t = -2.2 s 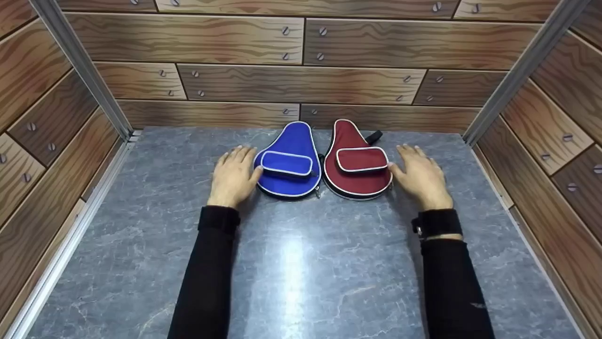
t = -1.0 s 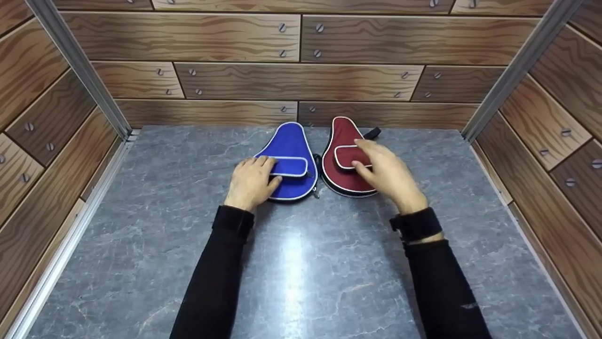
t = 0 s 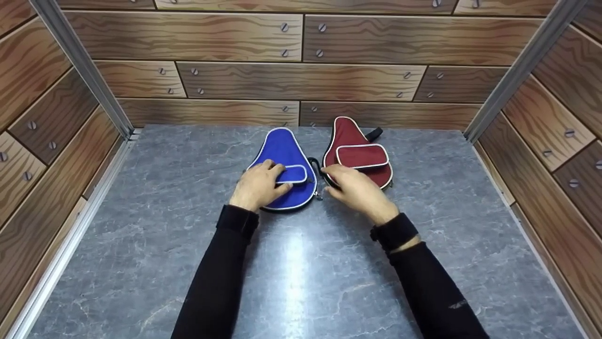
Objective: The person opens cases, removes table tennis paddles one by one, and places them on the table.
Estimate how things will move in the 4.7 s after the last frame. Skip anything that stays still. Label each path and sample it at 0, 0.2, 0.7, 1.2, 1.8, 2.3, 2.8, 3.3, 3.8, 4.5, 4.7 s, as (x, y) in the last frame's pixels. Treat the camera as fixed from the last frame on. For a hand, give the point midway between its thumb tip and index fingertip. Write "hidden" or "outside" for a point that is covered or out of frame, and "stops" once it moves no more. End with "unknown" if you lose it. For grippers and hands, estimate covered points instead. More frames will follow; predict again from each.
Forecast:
blue paddle case: (282, 171) (281, 173) (280, 176) (281, 177) (277, 177) (276, 175) (276, 175) (269, 180) (263, 184) (265, 204) (266, 207)
left hand: (297, 181) (296, 183) (296, 185) (297, 185) (292, 182) (292, 180) (291, 179) (287, 184) (287, 191) (290, 206) (289, 206)
right hand: (332, 183) (330, 188) (331, 203) (333, 199) (332, 199) (325, 207) (314, 216) (322, 208) (325, 198) (323, 187) (322, 186)

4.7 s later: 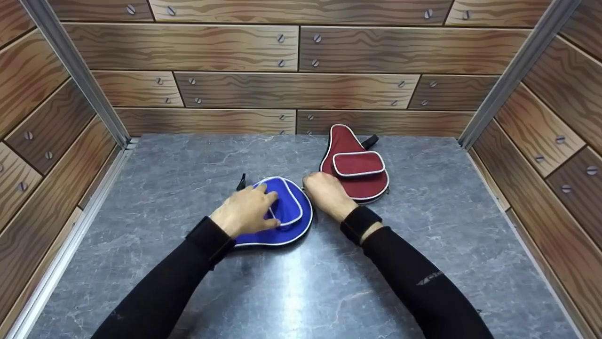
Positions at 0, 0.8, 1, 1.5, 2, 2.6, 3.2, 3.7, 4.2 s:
blue paddle case: (263, 215) (264, 216) (264, 216) (258, 208) (254, 199) (253, 194) (255, 194) (255, 195) (253, 200)
left hand: (286, 214) (292, 224) (291, 223) (287, 214) (284, 199) (285, 188) (287, 185) (287, 186) (283, 183)
right hand: (319, 194) (316, 194) (317, 194) (318, 196) (318, 198) (312, 201) (306, 208) (299, 216) (303, 211)

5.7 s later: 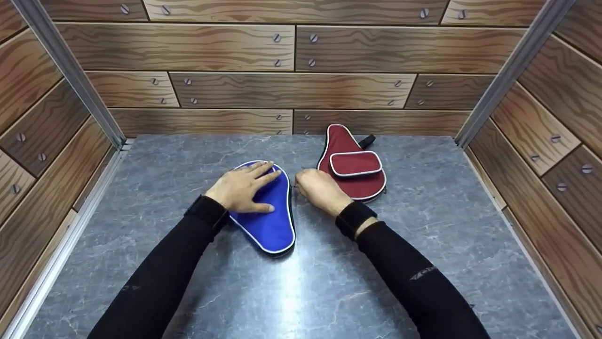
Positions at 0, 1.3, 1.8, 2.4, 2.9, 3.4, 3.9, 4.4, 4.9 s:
blue paddle case: (262, 205) (261, 201) (253, 192) (250, 189) stops
left hand: (286, 194) (283, 188) (274, 179) unknown
right hand: (309, 191) (306, 199) (302, 202) (305, 212) (304, 224) (307, 222) (314, 211) (317, 205) (317, 210)

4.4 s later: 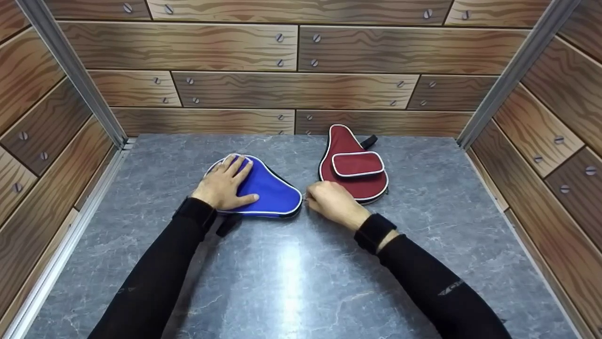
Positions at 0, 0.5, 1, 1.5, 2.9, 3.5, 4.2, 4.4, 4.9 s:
blue paddle case: (250, 188) (250, 188) (250, 189) (250, 189) (261, 197) (268, 208) (270, 213) stops
right hand: (319, 205) (319, 211) (316, 217) (306, 223) (317, 198) (319, 201) (326, 201) stops

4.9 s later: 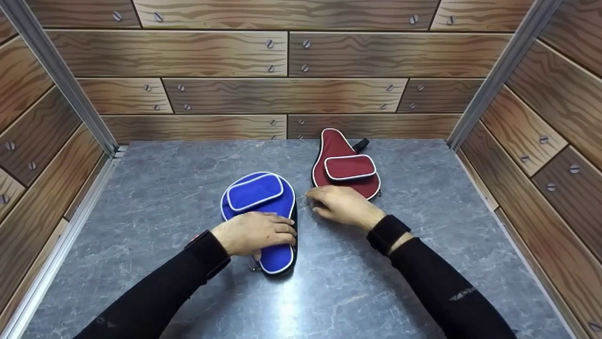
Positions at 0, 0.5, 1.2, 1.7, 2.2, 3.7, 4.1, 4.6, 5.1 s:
blue paddle case: (263, 219) (265, 213) (266, 205) (261, 201) (250, 203) (237, 214) (241, 214) stops
left hand: (286, 250) (285, 243) (280, 227) (267, 225) (248, 213) (240, 224) (242, 223) (261, 224) (283, 237)
right hand: (319, 206) (314, 212) (314, 216) (315, 214) (315, 215) (315, 215) (319, 219) stops

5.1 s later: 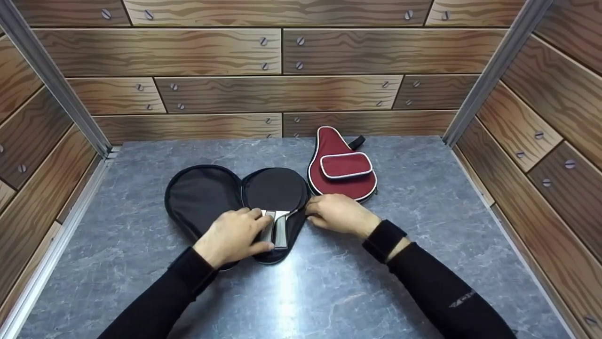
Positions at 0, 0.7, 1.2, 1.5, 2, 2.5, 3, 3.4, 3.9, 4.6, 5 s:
black table tennis paddle: (274, 198) (274, 197) (269, 194) (265, 191) (258, 185) (256, 178) (254, 173) (247, 161) (225, 150) (193, 145) (170, 142)
left hand: (279, 236) (279, 242) (265, 231) (258, 220) (245, 208) (240, 190) (240, 182) (229, 173) (208, 162) (179, 159) (159, 156)

